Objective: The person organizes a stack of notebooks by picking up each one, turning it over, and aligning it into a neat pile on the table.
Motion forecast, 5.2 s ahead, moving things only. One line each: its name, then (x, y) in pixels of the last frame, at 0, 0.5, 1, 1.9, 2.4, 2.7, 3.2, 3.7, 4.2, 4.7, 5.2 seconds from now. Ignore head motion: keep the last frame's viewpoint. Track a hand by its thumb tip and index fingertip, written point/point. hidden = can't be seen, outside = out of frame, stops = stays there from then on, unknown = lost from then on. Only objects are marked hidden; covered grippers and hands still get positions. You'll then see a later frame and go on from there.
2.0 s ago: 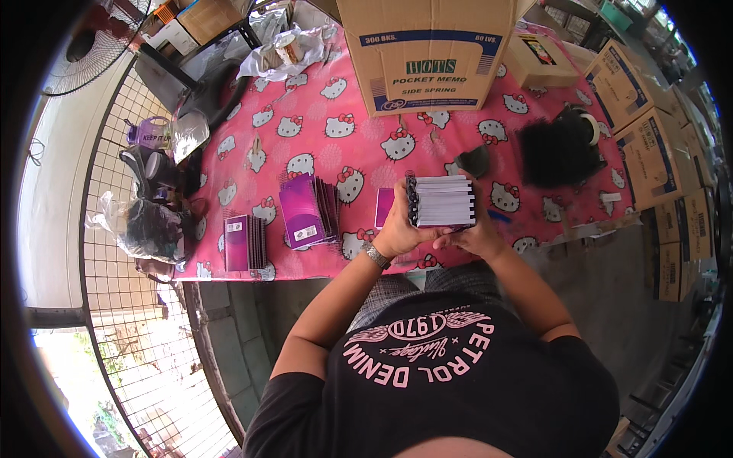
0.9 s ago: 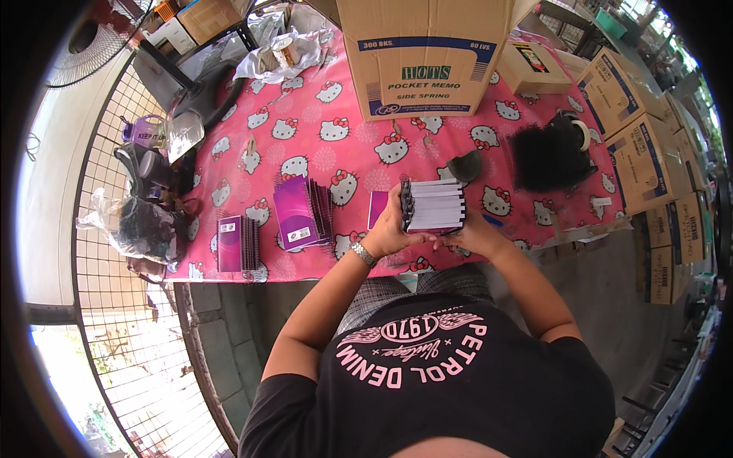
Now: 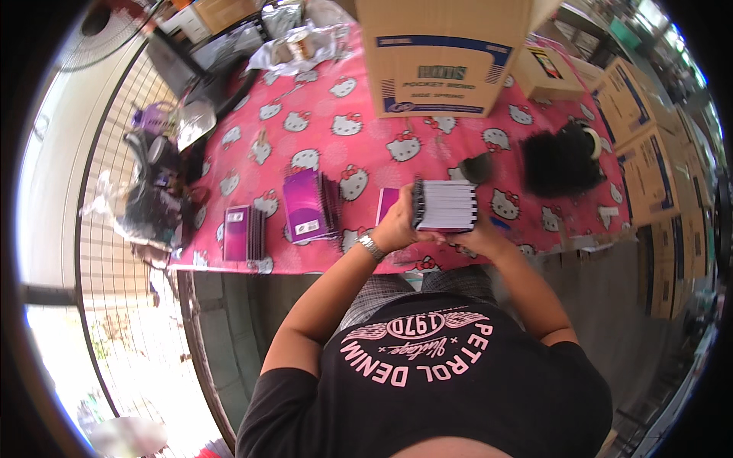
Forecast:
stack of purple spiral notebooks: (444, 205) (285, 197) (223, 217) (225, 238) (232, 227) stops
purple spiral notebook: (305, 206) (305, 206) (305, 206) (305, 206) (305, 206) (305, 206) (305, 206) (272, 199) (224, 225) (218, 223) (218, 223)
left hand: (438, 245)/(423, 185) (261, 189)/(283, 190) (201, 210)/(221, 207) (207, 256)/(216, 254) (221, 243)/(233, 246) (197, 234)/(211, 233) (221, 219)/(228, 218) (200, 213)/(207, 205) (221, 216)/(212, 196) (280, 182)/(281, 179) (292, 204)/(296, 206)
right hand: (441, 250)/(451, 191) (290, 206)/(297, 182) (218, 217)/(238, 199) (216, 217)/(223, 222) (225, 207)/(235, 207) (236, 204)/(264, 189) (226, 248)/(246, 207) (281, 205)/(290, 185) (264, 220)/(270, 208) (327, 198)/(347, 190) (324, 207)/(331, 195)

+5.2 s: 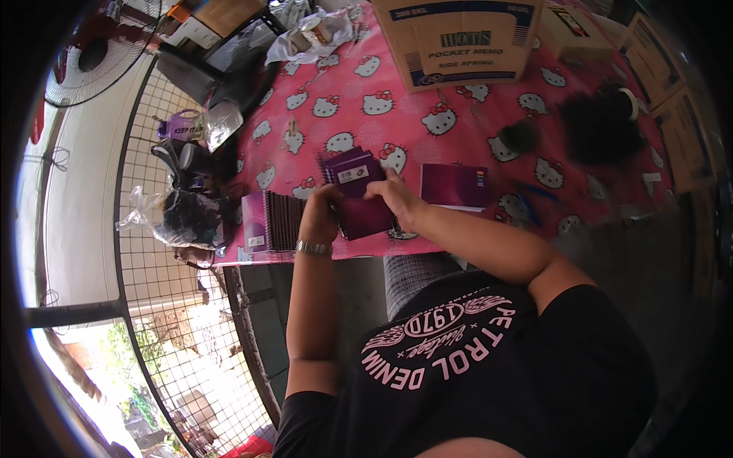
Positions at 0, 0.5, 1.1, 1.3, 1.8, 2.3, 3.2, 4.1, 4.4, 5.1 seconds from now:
stack of purple spiral notebooks: (360, 195) (488, 169) (477, 171) (478, 174) (283, 192) (246, 213) (236, 217) (243, 212) stops
left hand: (332, 190)/(336, 192) (472, 203)/(465, 132) (466, 212)/(476, 183) (466, 214)/(476, 183) (257, 195)/(287, 179) (226, 202)/(241, 216) (220, 204)/(224, 215) (446, 181)/(455, 171) (459, 177)/(455, 164) (476, 185)/(481, 168)
right hand: (364, 190)/(371, 177) (482, 212)/(514, 138) (469, 215)/(500, 143) (471, 218)/(495, 151) (286, 194)/(306, 163) (234, 219)/(274, 194) (555, 149)/(562, 141) (500, 185)/(493, 171) (489, 173)/(483, 161) (490, 181)/(492, 165)

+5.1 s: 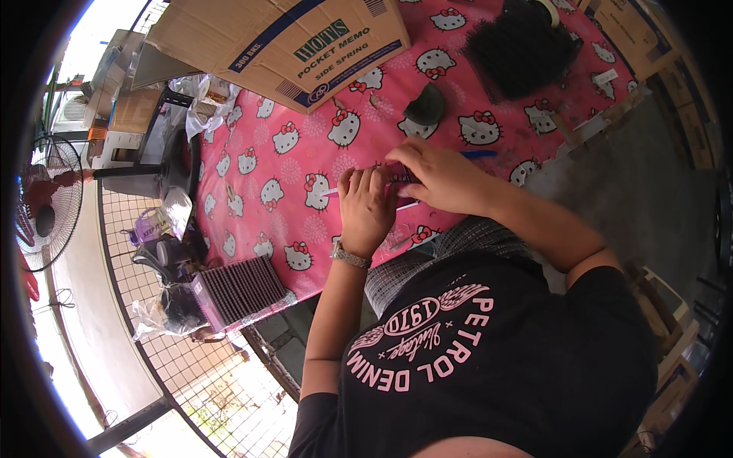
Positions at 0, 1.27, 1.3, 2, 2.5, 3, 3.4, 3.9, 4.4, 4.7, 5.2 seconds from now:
stack of unbound purple notebooks: (401, 197) (401, 197) (401, 197) (401, 197) (401, 197) (401, 197) (401, 197) (401, 197) (378, 194) (387, 207) (394, 200)
purple spiral notebook: (380, 184) (375, 193) (375, 194) (375, 192) (372, 185) (368, 185) (366, 176) (287, 217) (290, 230) stops
dark green rubber pad: (425, 106) (391, 162) (388, 163) (363, 178) (410, 110) (423, 111) stops
blue-handled pliers: (476, 155) (476, 155) (476, 155) (476, 155) (476, 155) (458, 146) (360, 235) (428, 166) (473, 164) stops
left hand: (394, 186)/(389, 168) (359, 199)/(348, 187) (360, 200)/(349, 188) (358, 197)/(348, 185) (343, 192)/(339, 184) (341, 201)/(337, 192) (344, 205)/(339, 197) (278, 231)/(277, 230) (353, 191)/(376, 189) (383, 170)/(384, 169) (405, 219)/(400, 202)
right hand: (400, 179)/(396, 161) (396, 184)/(375, 168) (394, 184)/(376, 167) (375, 183)/(352, 181) (404, 118)/(403, 87) (453, 149)/(464, 109) (376, 232)/(362, 202) (440, 165)/(442, 141) (371, 160)/(385, 162) (409, 219)/(401, 223) (461, 62)/(466, 62)

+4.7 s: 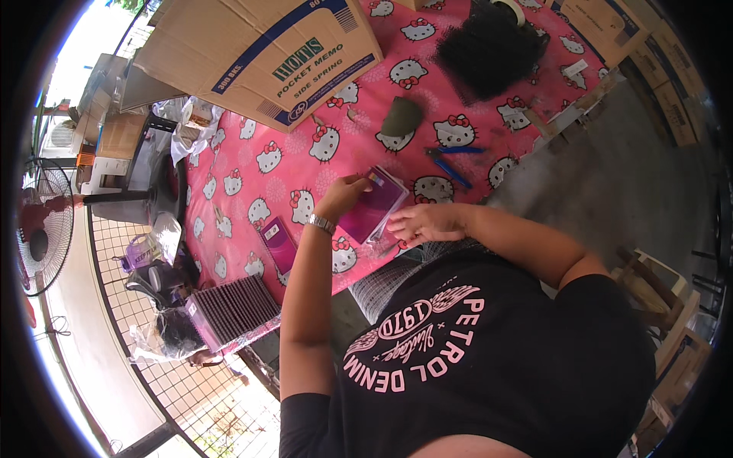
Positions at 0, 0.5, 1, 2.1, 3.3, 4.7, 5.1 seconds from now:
purple spiral notebook: hidden (373, 200) (359, 206) (368, 199) (368, 207) (364, 195) (362, 189)
dark green rubber pad: (402, 118) (402, 118) (402, 118) (402, 118) (389, 185) (409, 133) (409, 133)
blue-handled pliers: (450, 159) (450, 159) (450, 159) (450, 159) (450, 159) (433, 190) (348, 232)
left hand: (369, 179)/(370, 179) (393, 225)/(386, 208) (372, 206)/(360, 195) (385, 200)/(378, 181) (362, 212)/(351, 199) (331, 204)/(327, 196) (336, 205)/(334, 199)
right hand: (396, 223)/(389, 229) (438, 70)/(443, 70) (403, 131)/(392, 130) (395, 190)/(383, 173) (407, 190)/(384, 192) (441, 206)/(438, 172) (370, 238)/(350, 208)

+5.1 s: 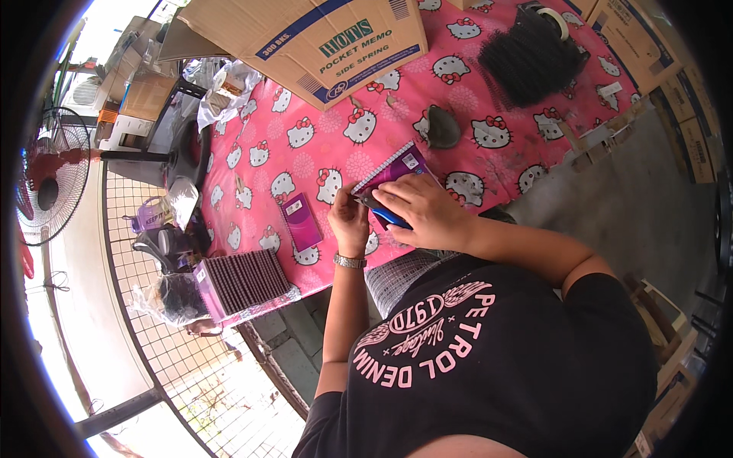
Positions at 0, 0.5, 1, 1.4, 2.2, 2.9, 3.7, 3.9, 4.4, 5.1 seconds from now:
purple spiral notebook: (393, 176) (362, 173) (307, 224) stops
dark green rubber pad: (442, 127) (442, 127) (442, 127) (442, 127) (442, 127) (442, 127) (412, 165) (422, 168) (414, 167) (420, 146)
blue-handled pliers: (386, 214) (400, 215) (501, 161) stops
left hand: (362, 191)/(360, 184) (346, 200)/(346, 188) (357, 186)/(349, 174) (407, 210)/(410, 195) (414, 185)/(393, 181) (409, 189)/(397, 175) (399, 201)/(387, 189) (409, 200)/(398, 187) (383, 195)/(375, 183) (380, 195)/(374, 183)
right hand: (395, 227)/(379, 194) (398, 227)/(381, 205) (490, 88)/(491, 81) (489, 80)/(486, 76) (428, 178)/(418, 174) (425, 186)/(414, 167) (426, 180)/(410, 169) (436, 176)/(417, 174) (423, 183)/(406, 171) (430, 160)/(417, 138)

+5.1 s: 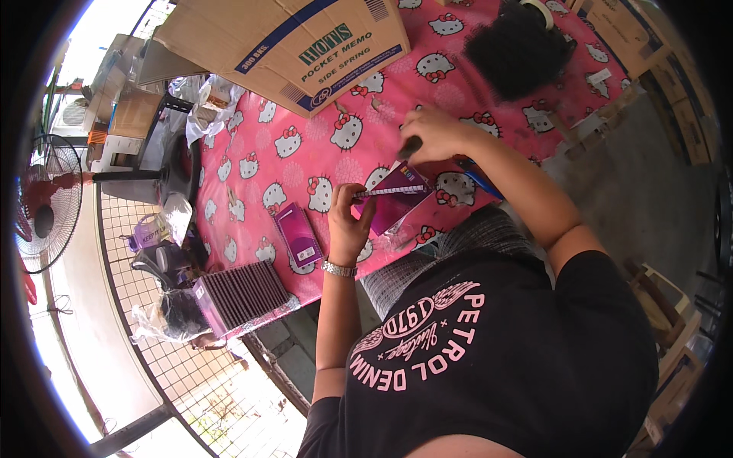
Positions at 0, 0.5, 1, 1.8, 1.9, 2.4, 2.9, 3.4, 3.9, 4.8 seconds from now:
purple spiral notebook: (389, 197) (385, 185) (383, 177) (295, 227) (296, 235) stops
dark green rubber pad: (409, 148) (443, 120) (443, 120) (443, 120) (443, 120) (443, 120) (443, 120) (443, 120) (443, 120) (417, 163)
blue-handled pliers: (479, 179) (454, 197) (385, 216) (483, 166) stops
left hand: (371, 200)/(364, 188) (355, 195)/(353, 184) (357, 202)/(353, 190) (307, 233)/(297, 224) (374, 212)/(367, 198) (381, 199)/(383, 185) (394, 196)/(388, 188) (396, 196)/(390, 188) (406, 200)/(402, 185) (406, 198)/(384, 188)
right hand: (420, 161)/(405, 139) (451, 215)/(447, 182) (391, 228)/(376, 201) (461, 95)/(468, 85) (460, 79)/(466, 71) (420, 175)/(410, 168) (417, 182)/(406, 179) (417, 185)/(405, 179) (425, 196)/(415, 177) (437, 176)/(416, 162)

